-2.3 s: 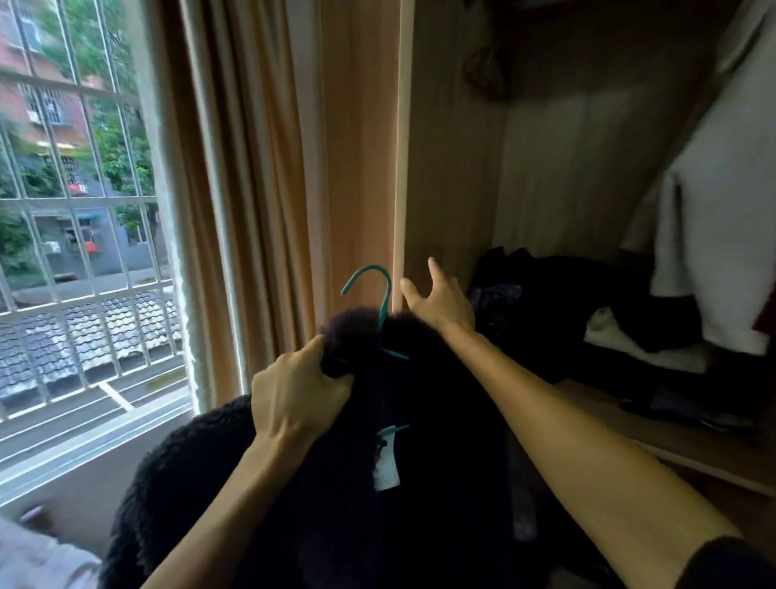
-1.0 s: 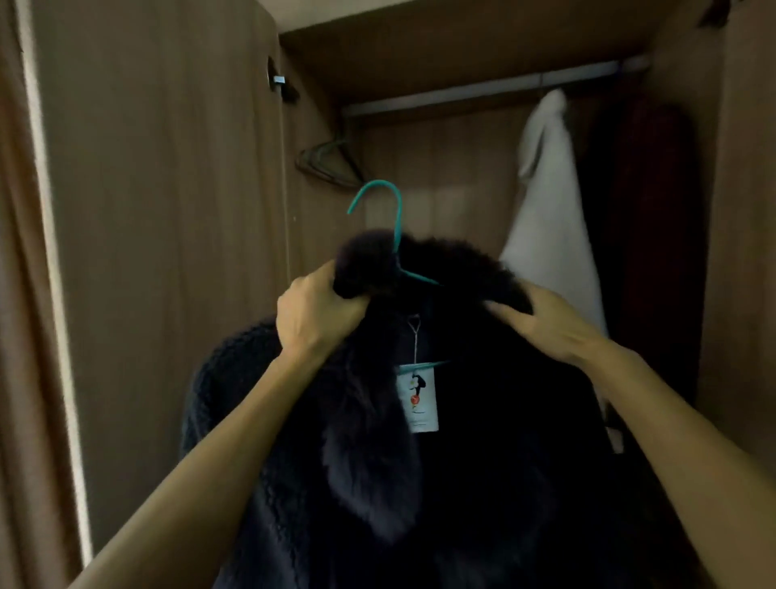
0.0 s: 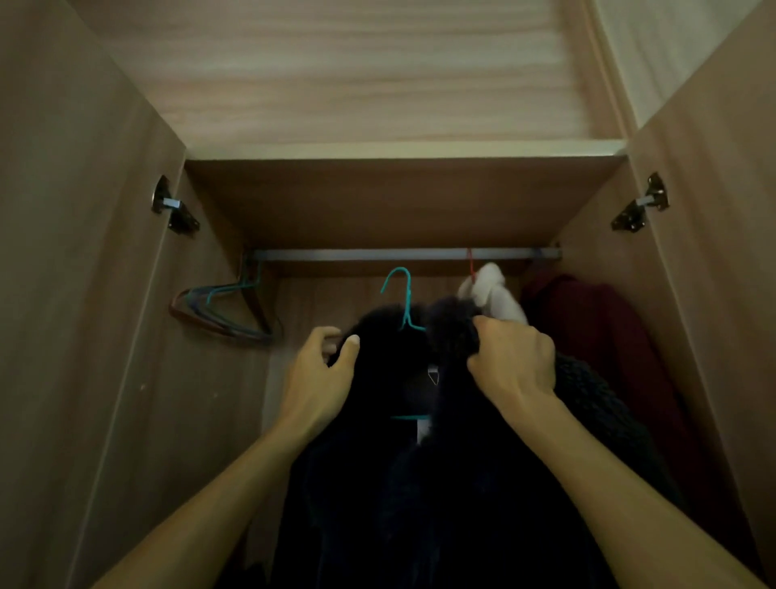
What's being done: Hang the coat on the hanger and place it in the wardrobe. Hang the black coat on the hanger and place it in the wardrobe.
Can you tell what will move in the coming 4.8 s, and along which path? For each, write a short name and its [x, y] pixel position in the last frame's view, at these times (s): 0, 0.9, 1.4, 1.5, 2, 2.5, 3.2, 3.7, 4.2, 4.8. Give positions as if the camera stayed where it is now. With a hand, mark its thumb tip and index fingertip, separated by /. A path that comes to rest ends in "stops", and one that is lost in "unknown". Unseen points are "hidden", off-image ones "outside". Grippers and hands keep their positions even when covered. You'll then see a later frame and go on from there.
dark fleece coat with fur collar: [443, 474] [434, 363] [431, 362] [433, 373] [428, 416] [428, 416] [428, 416] [428, 416] hidden hidden
teal hanger: [406, 318] [417, 277] [409, 287] [407, 289] [382, 305] hidden hidden hidden hidden hidden
left hand: [353, 334]/[343, 330] [407, 312]/[404, 301] [396, 320]/[396, 310] [390, 329]/[390, 318] [350, 388]/[353, 371] [323, 521]/[329, 493] outside unknown
right hand: [481, 341]/[477, 334] [459, 277]/[459, 285] [448, 284]/[446, 295] [445, 289]/[441, 300] [364, 358]/[367, 339] [354, 515]/[360, 483] outside unknown

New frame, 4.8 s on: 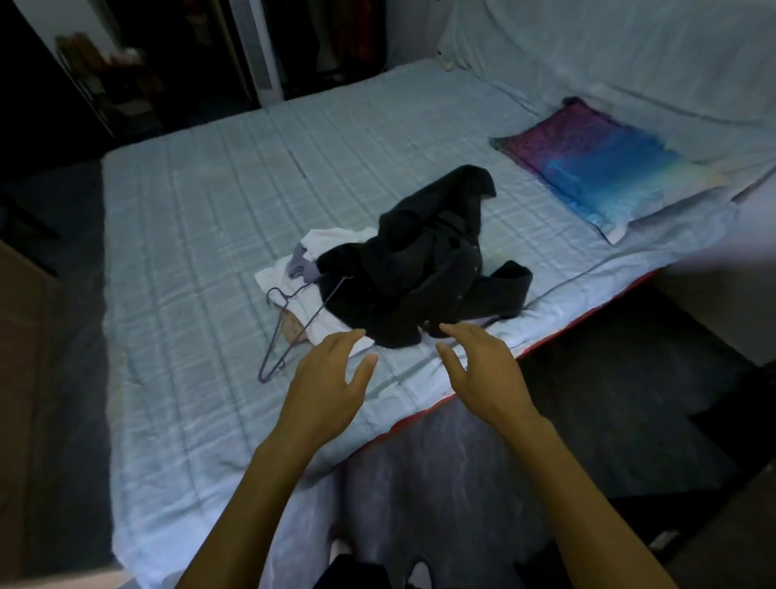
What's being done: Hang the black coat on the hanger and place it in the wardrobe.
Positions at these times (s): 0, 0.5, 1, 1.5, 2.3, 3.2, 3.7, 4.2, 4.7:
black buttoned coat: [418, 267] [418, 267] [418, 267] [427, 263] [422, 236] [392, 269] [395, 258] [414, 234] [410, 188]
purple hanger: [297, 318] [297, 318] [297, 318] [297, 318] [297, 318] [300, 327] [281, 286] [295, 125] [422, 58]
left hand: [374, 354]/[364, 329] [403, 269]/[398, 258] [448, 246]/[440, 240] [453, 265]/[446, 269] [394, 230]/[395, 237] [325, 277]/[330, 279] [329, 260]/[334, 271] [358, 182]/[359, 193] [354, 38]/[353, 46]
right hand: [439, 346]/[442, 325] [441, 270]/[443, 260] [462, 237]/[462, 234] [468, 206]/[462, 206] [340, 230]/[333, 232] [296, 311]/[281, 305] [272, 268]/[260, 263] [308, 110]/[298, 110] [387, 50]/[386, 78]

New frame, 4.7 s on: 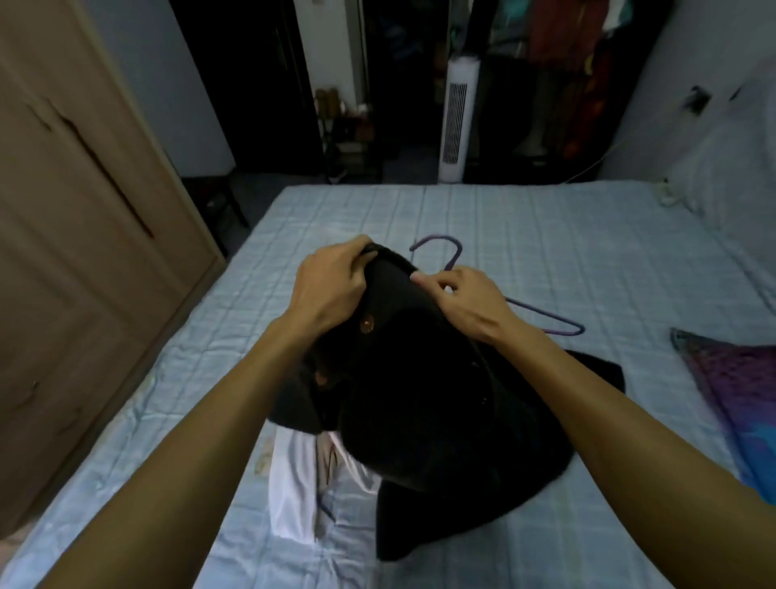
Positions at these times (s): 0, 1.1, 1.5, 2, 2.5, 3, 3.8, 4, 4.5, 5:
black buttoned coat: [436, 407] [448, 368] [430, 387] [409, 404] [436, 370] [446, 324] [418, 358] [393, 375] [382, 383] [397, 388]
purple hanger: [479, 291] [521, 265] [430, 288] [358, 306] [418, 243] [534, 114] [540, 184] [518, 218] [453, 289] [460, 316]
left hand: [368, 248]/[373, 251] [369, 339]/[384, 324] [337, 328]/[351, 329] [334, 340]/[314, 332] [394, 323]/[355, 292] [381, 172]/[394, 140] [369, 171]/[379, 161] [325, 208]/[328, 201] [320, 222]/[327, 217] [420, 293]/[408, 282]
right hand: [414, 272]/[414, 296] [532, 269]/[540, 288] [432, 290]/[435, 279] [343, 328]/[325, 315] [414, 263]/[408, 265] [517, 149]/[512, 131] [567, 132]/[608, 44] [541, 174]/[540, 126] [471, 261]/[442, 225] [447, 267]/[453, 218]

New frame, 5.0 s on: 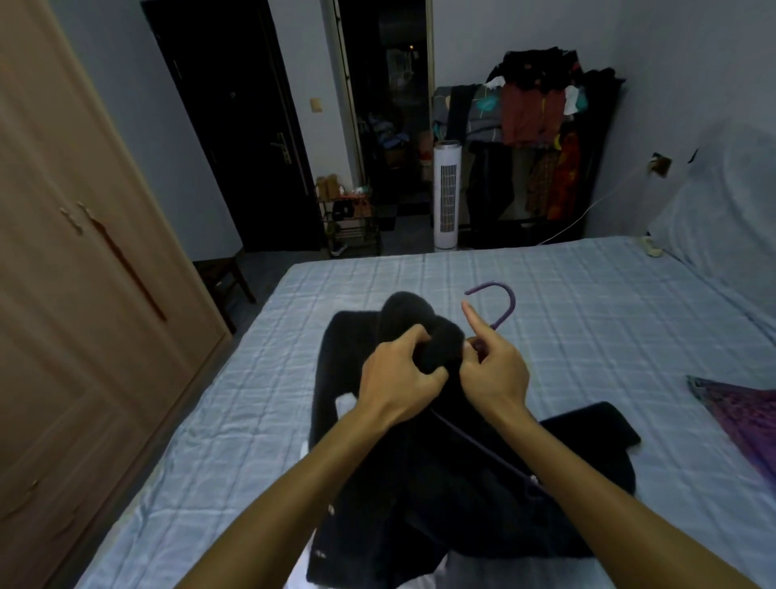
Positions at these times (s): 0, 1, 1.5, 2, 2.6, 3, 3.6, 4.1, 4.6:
black buttoned coat: [430, 468] [449, 459] [416, 432] [389, 451] [388, 447] [402, 433] [438, 406] [468, 411] [483, 383]
purple hanger: [485, 389] [433, 367] [407, 371] [370, 373] [368, 375] [371, 360] [384, 316] [428, 302] [443, 239]
left hand: [444, 369]/[432, 359] [395, 369]/[389, 357] [379, 371]/[374, 361] [346, 379]/[340, 371] [344, 385]/[337, 375] [341, 369]/[333, 361] [336, 328]/[328, 308] [382, 301]/[373, 276] [403, 233]/[394, 224]
right hand: [466, 340]/[466, 296] [522, 391]/[506, 393] [460, 426]/[458, 421] [391, 411]/[398, 387] [412, 402]/[407, 388] [456, 361]/[452, 355] [531, 243]/[520, 214] [587, 222]/[577, 187] [544, 254]/[533, 254]

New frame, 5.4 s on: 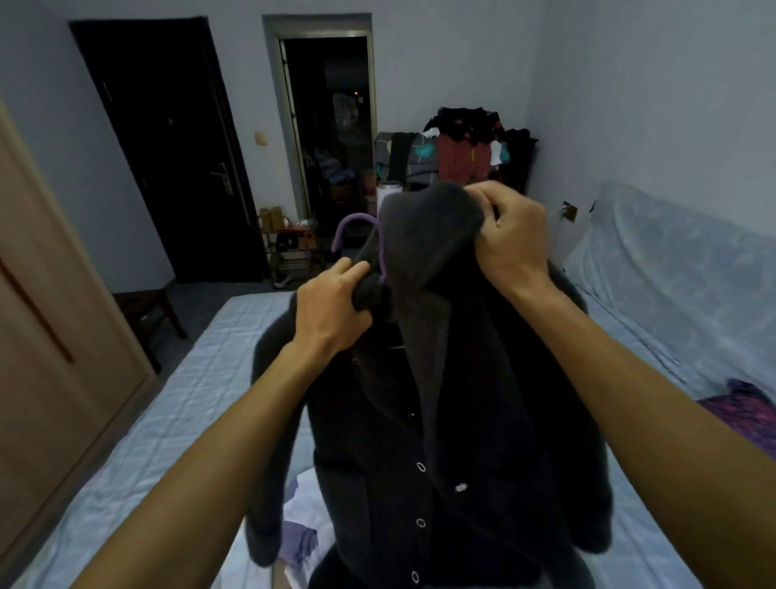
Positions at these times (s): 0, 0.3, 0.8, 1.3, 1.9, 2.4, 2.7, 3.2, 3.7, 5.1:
black buttoned coat: [436, 413] [415, 415] [444, 398] [455, 408] [434, 387] [439, 355] [449, 302] [379, 254] [24, 482] hidden
purple hanger: [386, 285] [380, 246] [438, 243] [460, 275] [457, 246] [437, 202] [447, 90] outside hidden hidden
left hand: [370, 305]/[367, 285] [350, 255]/[344, 243] [341, 224]/[333, 210] [374, 305]/[386, 259] [381, 256]/[367, 194] [378, 224]/[361, 150] [368, 111]/[341, 8] outside unknown
right hand: [472, 188]/[457, 192] [470, 272]/[466, 265] [552, 231]/[555, 233] [560, 257]/[568, 249] [523, 268]/[531, 245] [511, 200]/[527, 200] [547, 83]/[562, 84] outside outside unknown

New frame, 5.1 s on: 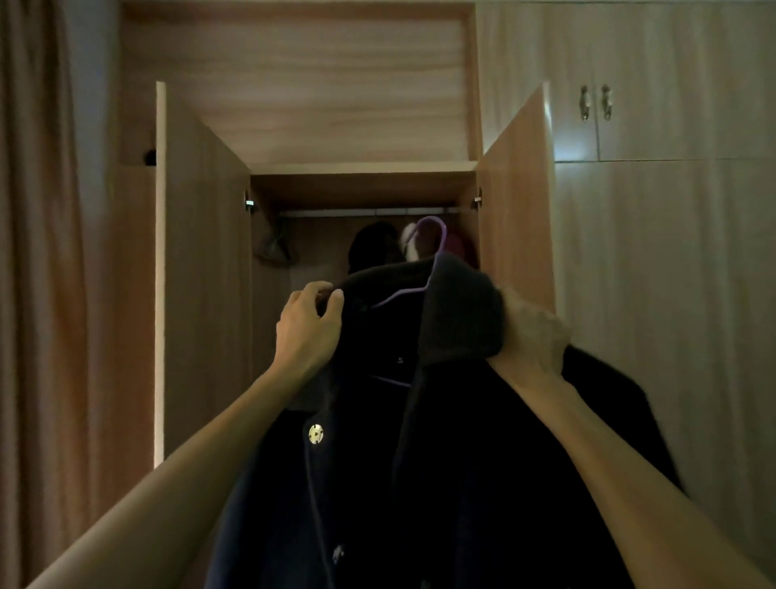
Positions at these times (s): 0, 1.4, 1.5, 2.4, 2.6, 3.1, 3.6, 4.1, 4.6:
black buttoned coat: [424, 455] [368, 301] [367, 293] [360, 270] [359, 270] [355, 274] [362, 293] [371, 294] [388, 283]
purple hanger: [412, 310] [366, 244] [361, 234] [352, 212] stops
left hand: [338, 290]/[335, 286] [340, 251]/[329, 248] [334, 242]/[323, 237] [334, 235]/[335, 232] [333, 242]/[335, 239] [329, 247]/[331, 245] [323, 265]/[323, 262] [333, 279]/[328, 275] [367, 278]/[359, 273]
right hand: [479, 307]/[490, 303] [385, 242]/[389, 239] [382, 234]/[384, 232] [364, 223]/[365, 222] [364, 222]/[365, 222] [358, 230]/[360, 233] [346, 246]/[348, 233] [345, 280]/[349, 270] [358, 277]/[363, 261]

